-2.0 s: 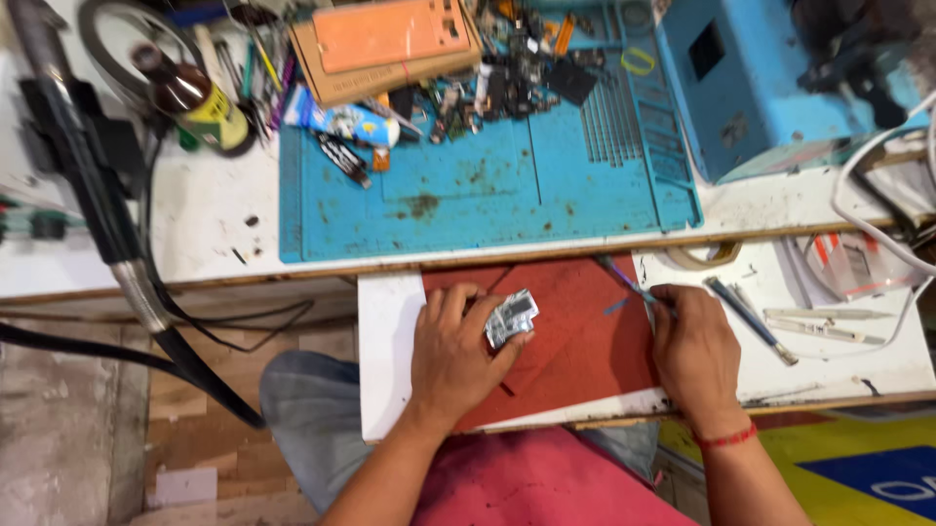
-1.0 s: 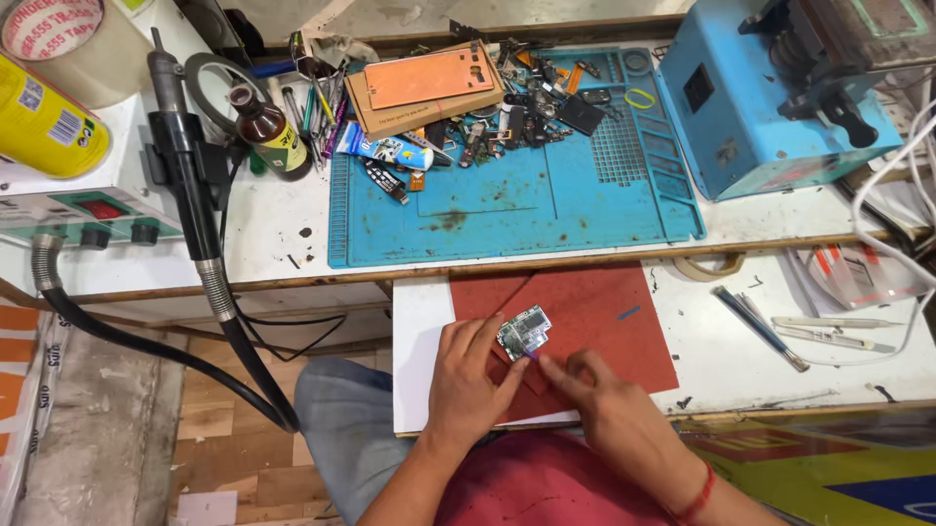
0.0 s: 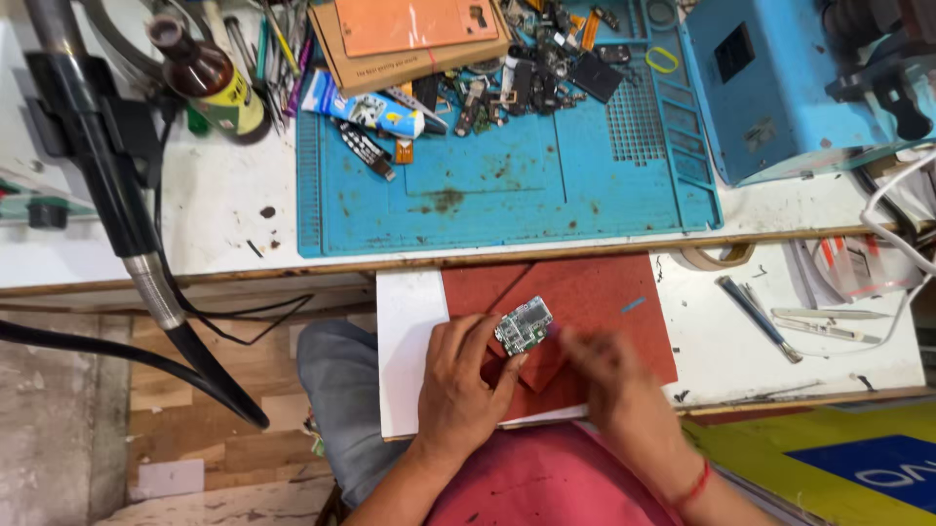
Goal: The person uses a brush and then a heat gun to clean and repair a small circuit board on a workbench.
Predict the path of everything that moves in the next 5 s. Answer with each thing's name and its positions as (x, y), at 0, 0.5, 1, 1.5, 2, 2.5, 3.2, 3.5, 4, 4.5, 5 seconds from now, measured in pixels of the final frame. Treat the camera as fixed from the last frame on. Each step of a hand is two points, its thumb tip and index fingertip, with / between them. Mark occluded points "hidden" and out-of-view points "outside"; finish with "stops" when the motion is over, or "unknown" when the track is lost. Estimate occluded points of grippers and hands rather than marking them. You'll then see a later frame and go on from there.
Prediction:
purple toothbrush: (562, 336) (549, 315) (543, 317) (543, 352) (558, 338) (532, 345) (533, 352) (555, 333) (566, 328) (551, 309) (546, 298)
right hand: (598, 374)/(562, 330) (591, 366)/(561, 318) (581, 363)/(549, 318) (590, 394)/(545, 351) (608, 390)/(564, 341) (574, 381)/(540, 345) (580, 382)/(537, 351) (591, 367)/(554, 331) (606, 365)/(570, 325) (591, 355)/(568, 315) (574, 325)/(557, 304)

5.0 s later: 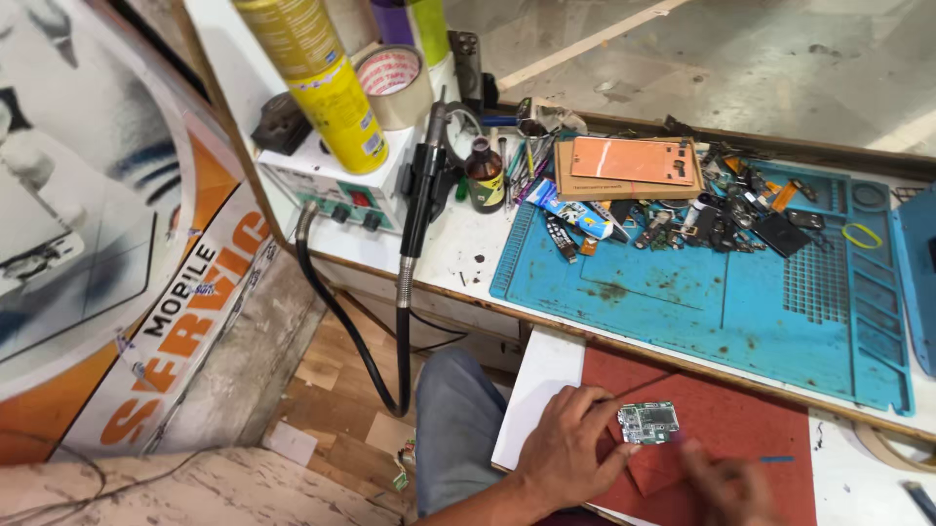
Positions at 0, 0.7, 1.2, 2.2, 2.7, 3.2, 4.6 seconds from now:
purple toothbrush: (679, 438) (694, 461) (684, 460) (674, 453) (682, 456) (691, 433) (656, 457)
left hand: (634, 453)/(620, 406) (642, 467)/(638, 426) (633, 457)/(630, 415) (631, 455)/(629, 410) (633, 456)/(632, 413) (634, 455)/(629, 411) (633, 452)/(630, 405)
right hand: (703, 484)/(690, 449) outside/(703, 475) (708, 518)/(686, 461) (705, 508)/(680, 448) (708, 518)/(681, 455) (713, 513)/(685, 449) (689, 517)/(665, 459)

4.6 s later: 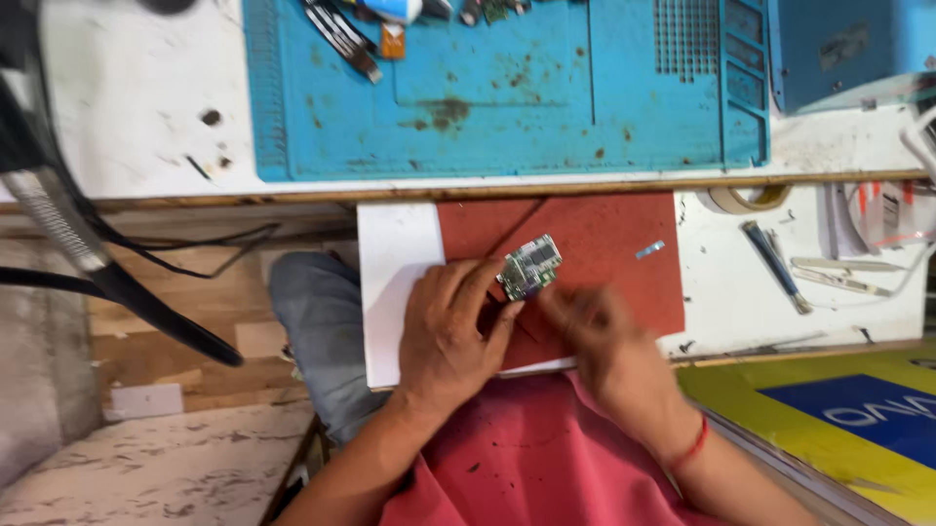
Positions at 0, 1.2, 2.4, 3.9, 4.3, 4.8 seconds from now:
purple toothbrush: (538, 294) (537, 307) (568, 261) (543, 267) (516, 298) (525, 295)
right hand: (580, 338)/(548, 295) (591, 330)/(554, 286) (610, 306)/(574, 268) (588, 321)/(551, 273) (576, 340)/(536, 290) (589, 336)/(546, 286)

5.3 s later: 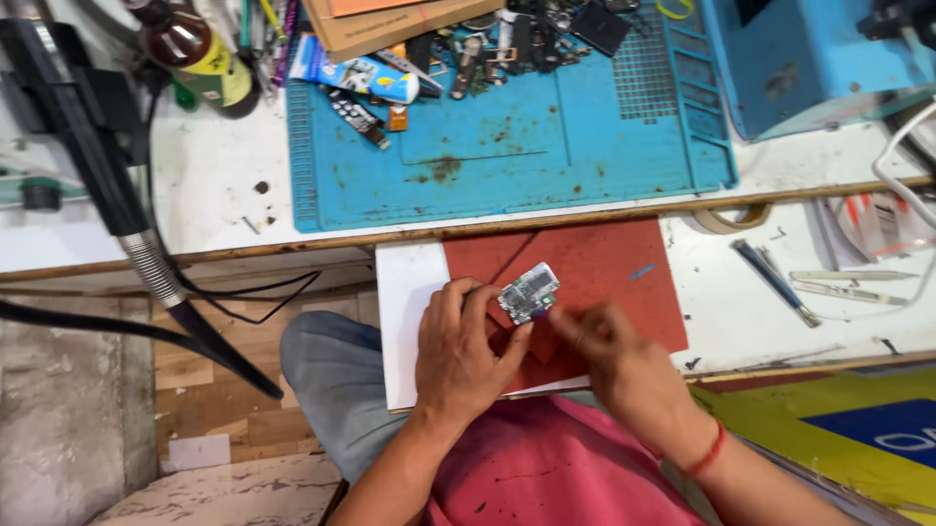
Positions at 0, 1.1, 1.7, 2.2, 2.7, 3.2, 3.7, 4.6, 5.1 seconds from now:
purple toothbrush: (546, 313) (550, 317) (570, 313) (549, 314) (555, 302) (568, 285) (571, 272) (570, 287) (557, 316)
right hand: (602, 345)/(561, 299) (600, 357)/(559, 319) (618, 347)/(584, 297) (609, 342)/(562, 296) (606, 336)/(568, 292) (612, 340)/(572, 291) (612, 334)/(573, 287) (613, 338)/(571, 298) (611, 355)/(574, 314)

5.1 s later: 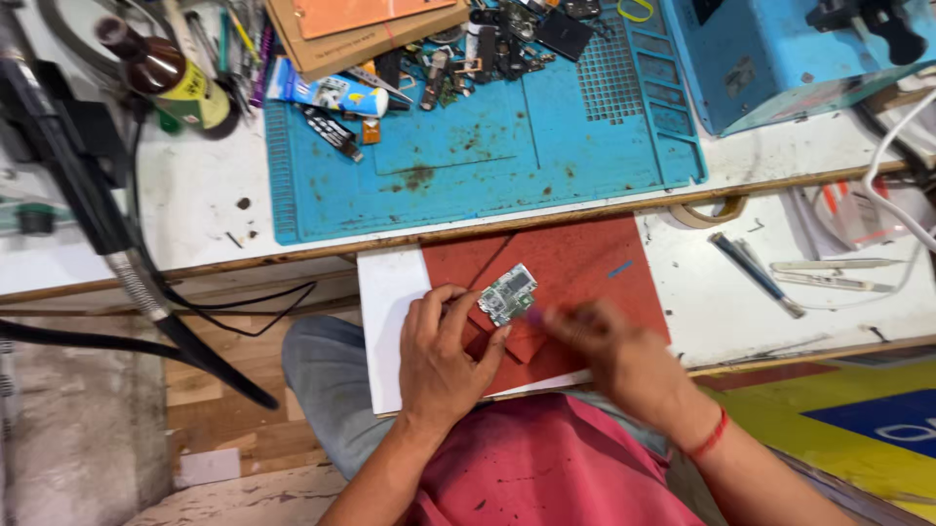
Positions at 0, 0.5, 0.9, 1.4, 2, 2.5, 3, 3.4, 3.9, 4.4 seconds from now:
purple toothbrush: (535, 317) (514, 330) (531, 309) (531, 315) (552, 304) (548, 322) (542, 313) (524, 303) (532, 311) (544, 286)
left hand: (507, 333)/(476, 294) (503, 335)/(474, 295) (503, 338)/(474, 298) (510, 340)/(479, 306) (512, 343)/(487, 311) (507, 335)/(479, 298) (507, 332)/(488, 305) (513, 347)/(499, 314) stops
right hand: (589, 353)/(550, 314) (581, 351)/(529, 314) (577, 354)/(532, 313) (581, 354)/(538, 314) (595, 350)/(555, 309) (584, 365)/(548, 318) (589, 347)/(548, 313) (587, 328)/(538, 290) (590, 331)/(538, 299) (597, 331)/(537, 295)

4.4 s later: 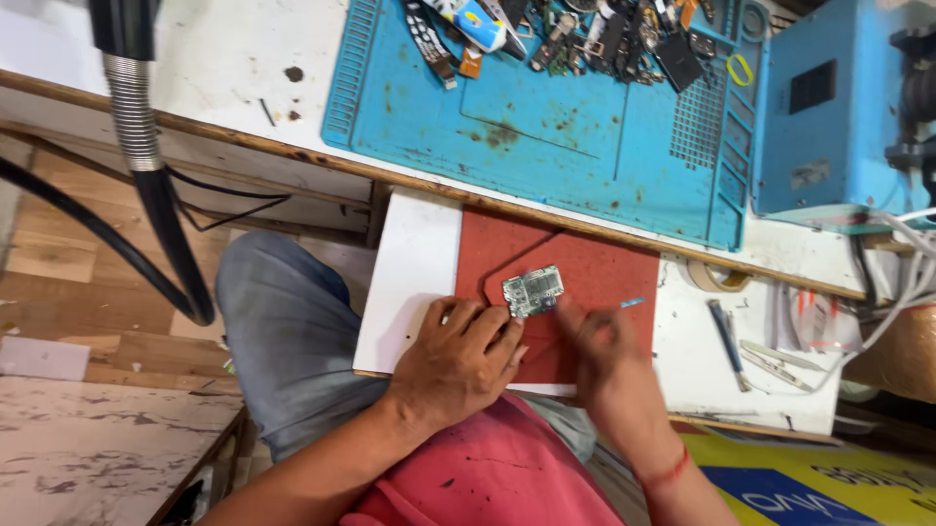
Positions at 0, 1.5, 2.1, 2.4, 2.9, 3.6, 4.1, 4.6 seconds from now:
purple toothbrush: (557, 305) (542, 322) (561, 315) (567, 298) (555, 314) (539, 308) (547, 342) (556, 316)
left hand: (517, 353)/(512, 324) (526, 334)/(515, 283) (523, 334)/(509, 287) (524, 339)/(511, 290) (522, 337)/(513, 286) (519, 340)/(514, 280) (523, 336)/(513, 278) (529, 333)/(519, 287)
right hand: (588, 368)/(550, 312) (585, 367)/(562, 313) (580, 372)/(557, 317) (589, 364)/(571, 308) (580, 361)/(561, 309) (571, 381)/(553, 320) (579, 388)/(563, 329) (579, 370)/(558, 315)

